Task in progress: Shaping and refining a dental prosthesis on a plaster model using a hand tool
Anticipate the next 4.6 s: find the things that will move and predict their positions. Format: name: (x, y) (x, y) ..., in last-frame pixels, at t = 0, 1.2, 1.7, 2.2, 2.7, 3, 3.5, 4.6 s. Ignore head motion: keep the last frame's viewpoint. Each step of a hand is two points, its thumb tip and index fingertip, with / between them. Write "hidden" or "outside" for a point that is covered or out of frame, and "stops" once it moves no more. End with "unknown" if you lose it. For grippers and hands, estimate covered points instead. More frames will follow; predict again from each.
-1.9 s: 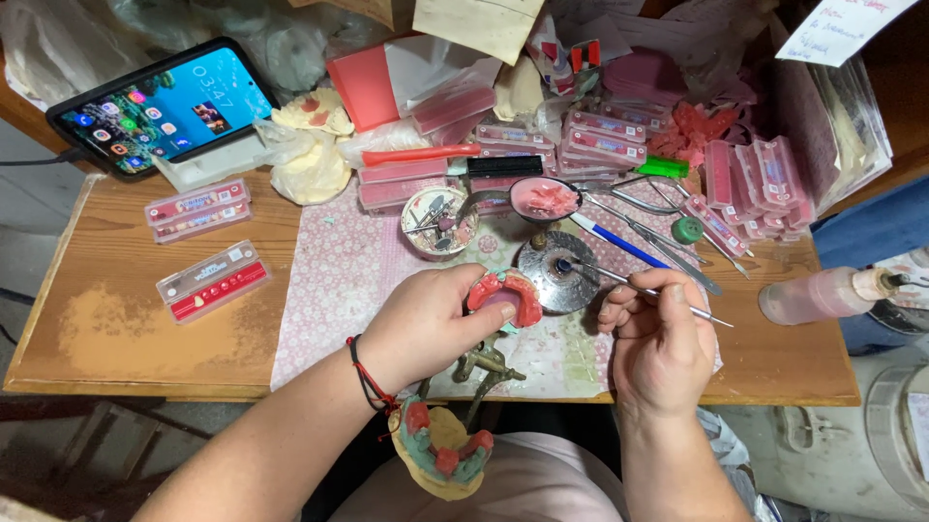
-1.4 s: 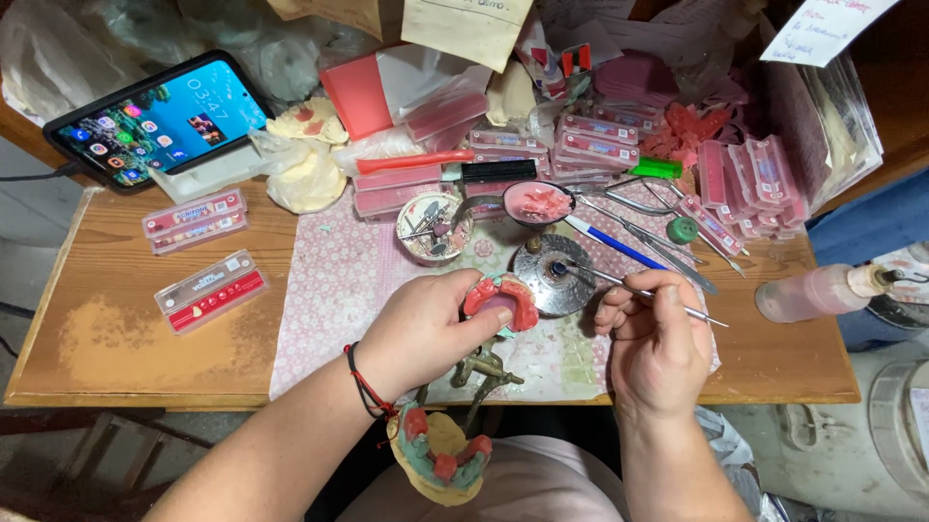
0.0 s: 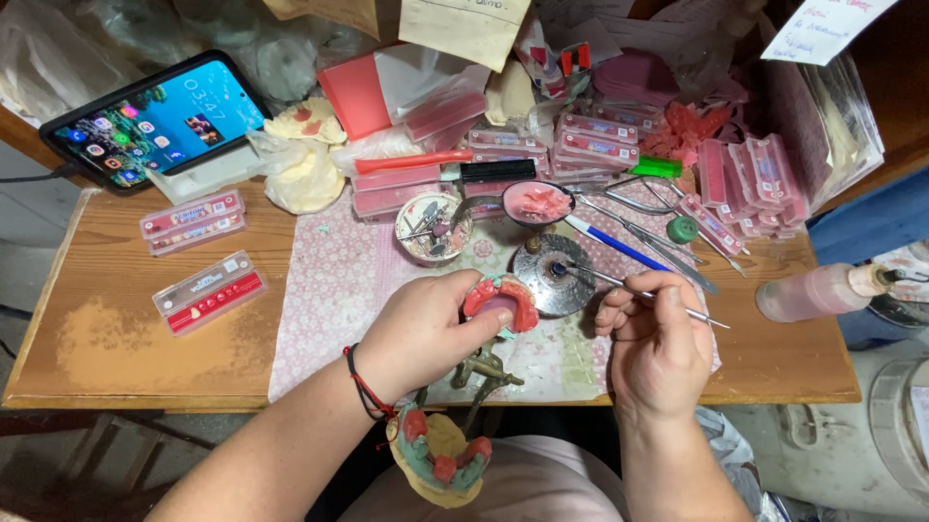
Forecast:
metal wax carving tool: (646, 294) (646, 296) (647, 296) (653, 303) (592, 323) (591, 323) (594, 326) (652, 291)
right hand: (673, 289)/(636, 284) (671, 288)/(636, 283) (672, 290)/(637, 283) (678, 299)/(638, 289) (615, 343)/(592, 325) (612, 341)/(591, 326) (611, 345)/(589, 329) (685, 283)/(641, 283)

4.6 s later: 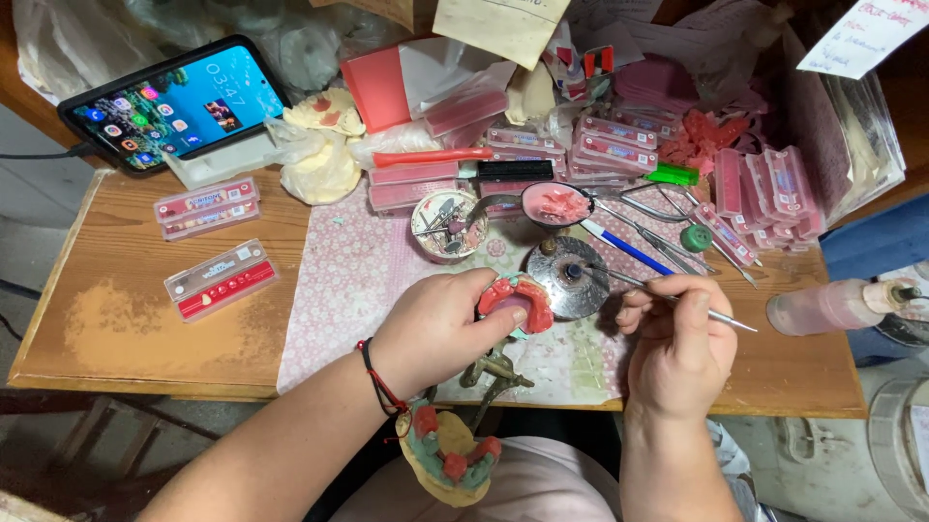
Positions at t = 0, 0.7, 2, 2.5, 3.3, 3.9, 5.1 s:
metal wax carving tool: (669, 297) (663, 302) (664, 302) (616, 324) (612, 321) (614, 326) (619, 337)
left hand: (517, 313)/(481, 317) (512, 310)/(498, 304) (511, 313)/(505, 297) (517, 311)/(482, 311) stops
right hand: (704, 291)/(658, 289) (681, 292)/(650, 291) (685, 295)/(652, 294) (637, 344)/(617, 325) (625, 336)/(609, 322) (629, 345)/(610, 328) (635, 352)/(617, 338)

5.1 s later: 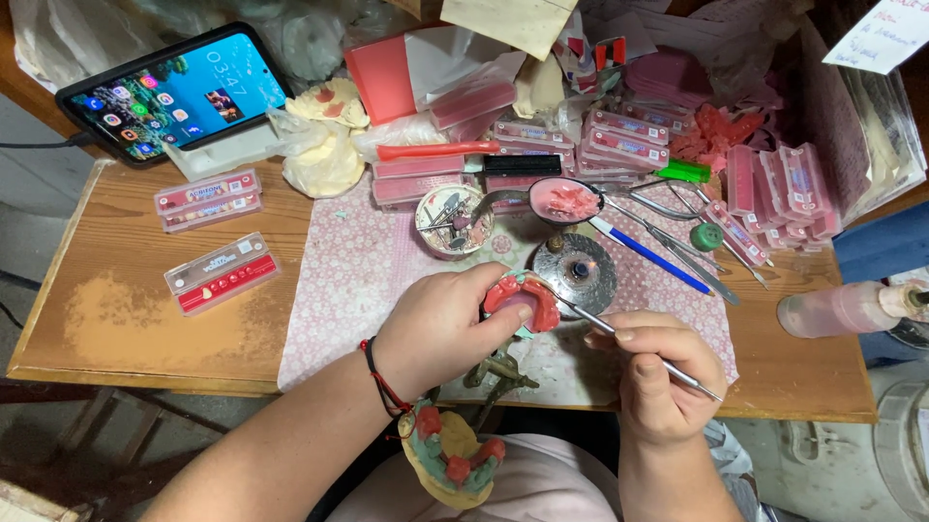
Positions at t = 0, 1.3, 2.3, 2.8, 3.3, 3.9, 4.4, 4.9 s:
metal wax carving tool: (627, 341) (627, 348) (622, 369) (620, 365) (608, 335) (622, 345) (626, 360) (627, 363)
right hand: (644, 357)/(626, 341) (642, 366)/(620, 345) (629, 385)/(605, 362) (628, 383)/(606, 354) (618, 355)/(603, 334) (633, 363)/(613, 342) (640, 377)/(618, 356) (639, 391)/(615, 357)

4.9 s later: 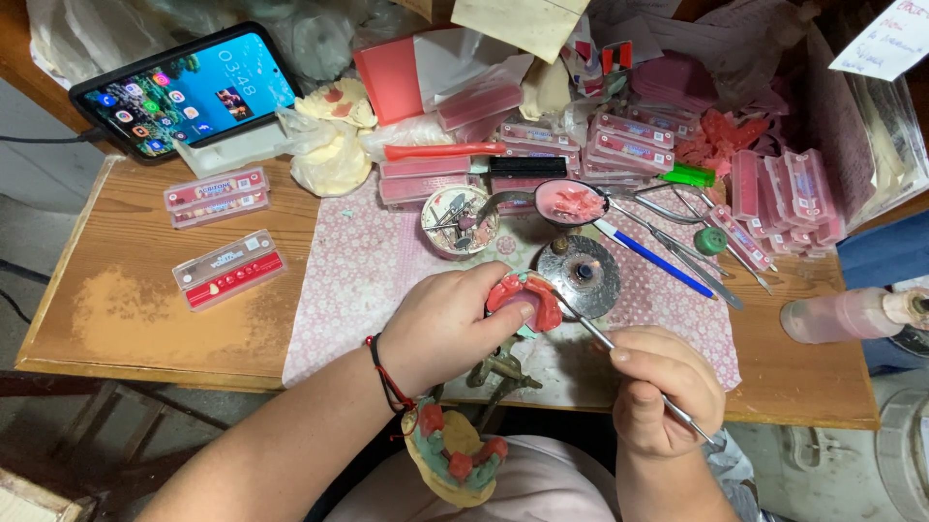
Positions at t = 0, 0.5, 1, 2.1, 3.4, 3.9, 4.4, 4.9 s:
metal wax carving tool: (631, 364) (675, 304) (650, 352) (619, 328) (667, 344) (645, 348) (624, 330) (653, 302)
right hand: (643, 391)/(619, 358) (701, 301)/(667, 296) (670, 363)/(639, 342) (637, 346)/(614, 322) (699, 350)/(668, 338) (665, 358)/(638, 341) (649, 341)/(623, 326) (686, 307)/(659, 295)

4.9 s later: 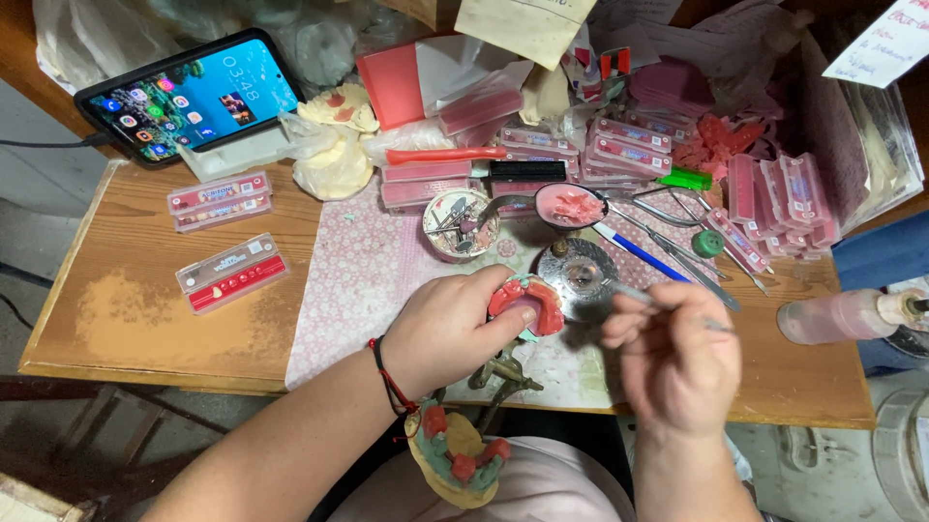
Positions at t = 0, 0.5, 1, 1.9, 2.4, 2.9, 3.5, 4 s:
metal wax carving tool: (653, 303) (670, 263) (661, 342) (627, 332) (620, 312) (665, 267) (654, 344) (636, 342)
right hand: (685, 308)/(658, 295) (679, 268)/(658, 249) (688, 350)/(657, 337) (654, 346)/(624, 327) (656, 320)/(627, 306) (670, 275)/(652, 254) (683, 350)/(653, 340) (661, 354)/(633, 336)

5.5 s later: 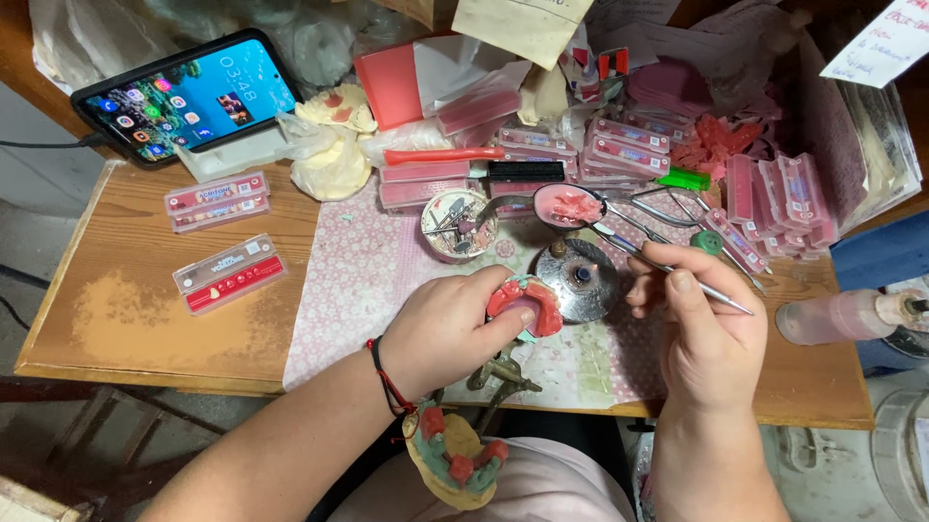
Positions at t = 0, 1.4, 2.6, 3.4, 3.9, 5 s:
metal wax carving tool: (665, 268) (622, 330) (681, 270) (666, 319) stops
left hand: (525, 312)/(493, 308) (526, 313)/(493, 309) (526, 313)/(492, 308) (527, 308)/(516, 296) (525, 309)/(514, 294) (512, 314)/(511, 302)
right hand: (673, 275)/(654, 250) (643, 342)/(619, 325) (694, 279)/(673, 254) (667, 314)/(656, 304) (664, 316)/(655, 307) (673, 318)/(658, 310)

